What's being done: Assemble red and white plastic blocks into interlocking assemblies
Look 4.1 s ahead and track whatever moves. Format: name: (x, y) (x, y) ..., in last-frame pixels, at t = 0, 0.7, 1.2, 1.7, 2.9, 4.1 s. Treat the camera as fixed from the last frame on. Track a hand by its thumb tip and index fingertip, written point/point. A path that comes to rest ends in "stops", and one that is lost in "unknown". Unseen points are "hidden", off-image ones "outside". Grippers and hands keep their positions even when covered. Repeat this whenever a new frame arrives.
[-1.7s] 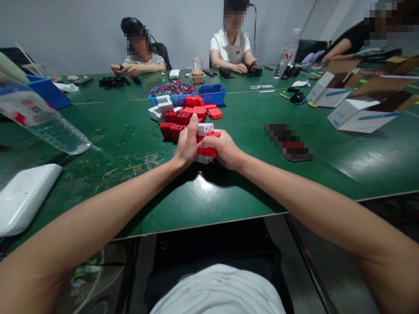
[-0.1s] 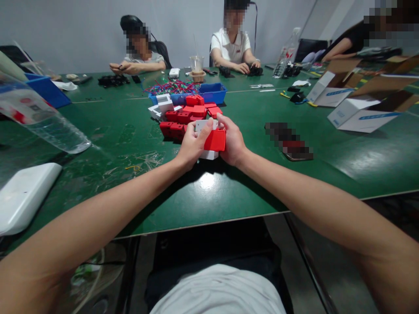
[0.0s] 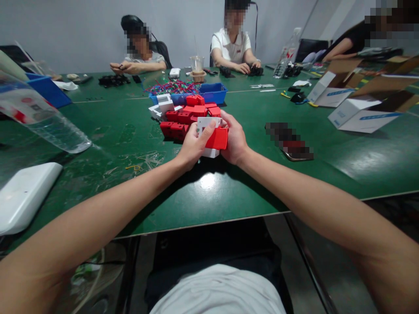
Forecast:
left hand: (213, 119)/(211, 124) (214, 120)/(216, 130) (215, 123)/(216, 126) (219, 125)/(211, 128) (207, 116)/(219, 125) (227, 139)/(211, 123)

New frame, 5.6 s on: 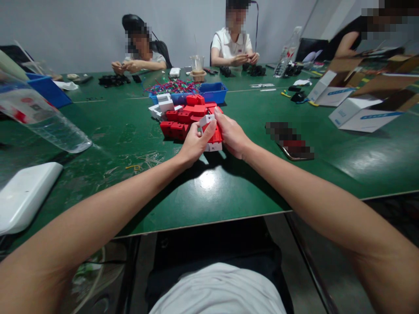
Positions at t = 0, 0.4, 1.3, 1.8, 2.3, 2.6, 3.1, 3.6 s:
red and white block assembly: (211, 133) (209, 133) (213, 139) (212, 137) (209, 139) (210, 142) (209, 143) (206, 140)
left hand: (216, 119)/(210, 125) (215, 120)/(211, 121) (220, 123)/(219, 125) (217, 122)/(215, 124) (216, 124)/(205, 125) (212, 119)/(210, 131) (214, 117)/(213, 130) (192, 107)/(216, 130)
right hand: (214, 105)/(204, 119) (213, 105)/(200, 121) (220, 106)/(211, 119) (217, 105)/(209, 117) (210, 107)/(201, 118) (213, 106)/(202, 118) (214, 108)/(202, 119) (195, 128)/(192, 127)

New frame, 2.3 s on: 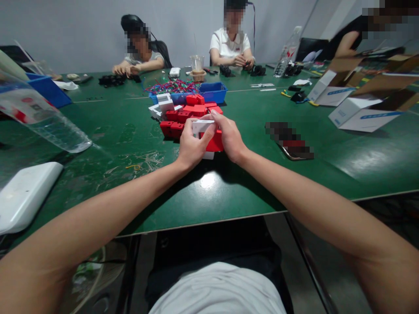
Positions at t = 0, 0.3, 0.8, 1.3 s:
left hand: (215, 123)/(205, 125) (212, 118)/(210, 130) (213, 116)/(213, 130) (192, 107)/(216, 129)
right hand: (210, 107)/(201, 117) (213, 106)/(202, 118) (214, 108)/(202, 119) (195, 128)/(192, 127)

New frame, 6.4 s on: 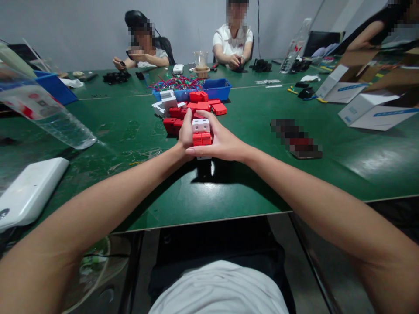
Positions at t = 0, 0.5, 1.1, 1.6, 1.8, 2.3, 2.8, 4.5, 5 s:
right hand: (188, 154)/(190, 114) (188, 154)/(193, 121) (199, 116)/(203, 119) (205, 107)/(201, 119) (205, 107)/(202, 120) (202, 112)/(201, 113) (202, 112)/(200, 117) unknown

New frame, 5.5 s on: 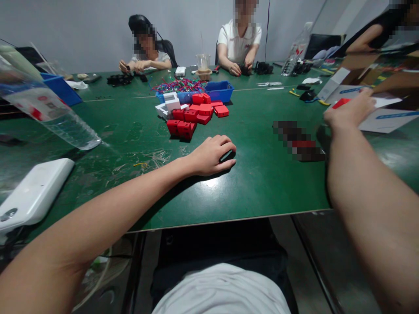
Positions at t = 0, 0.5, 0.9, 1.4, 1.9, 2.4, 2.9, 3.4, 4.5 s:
red plastic block: (203, 119) (203, 119) (203, 119) (203, 119) (201, 117) (215, 127) (227, 132) (231, 125) (219, 142)
red plastic block: (186, 130) (186, 130) (186, 130) (186, 130) (186, 130) (186, 130) (186, 127) (186, 126) (217, 120)
left hand: (235, 163)/(235, 154) (234, 162)/(235, 153) (234, 161)/(234, 153) (227, 141)/(221, 125) (226, 139)/(214, 120) (235, 158)/(225, 144) (214, 141)/(209, 126) (210, 139)/(202, 127) (218, 144)/(217, 139)
right hand: (320, 106)/(358, 87) (228, 139)/(221, 132) (226, 138)/(219, 135) (226, 139)/(219, 135) (228, 135)/(217, 132) (230, 131)/(223, 131) (223, 144)/(220, 128) (229, 133)/(225, 123) (221, 128)/(219, 129)

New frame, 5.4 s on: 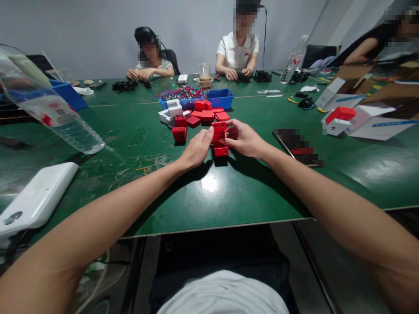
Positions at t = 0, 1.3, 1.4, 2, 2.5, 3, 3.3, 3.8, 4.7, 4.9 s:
left hand: (214, 129)/(215, 141) (216, 139)/(212, 148) (215, 138)/(211, 147) (214, 135)/(212, 147) stops

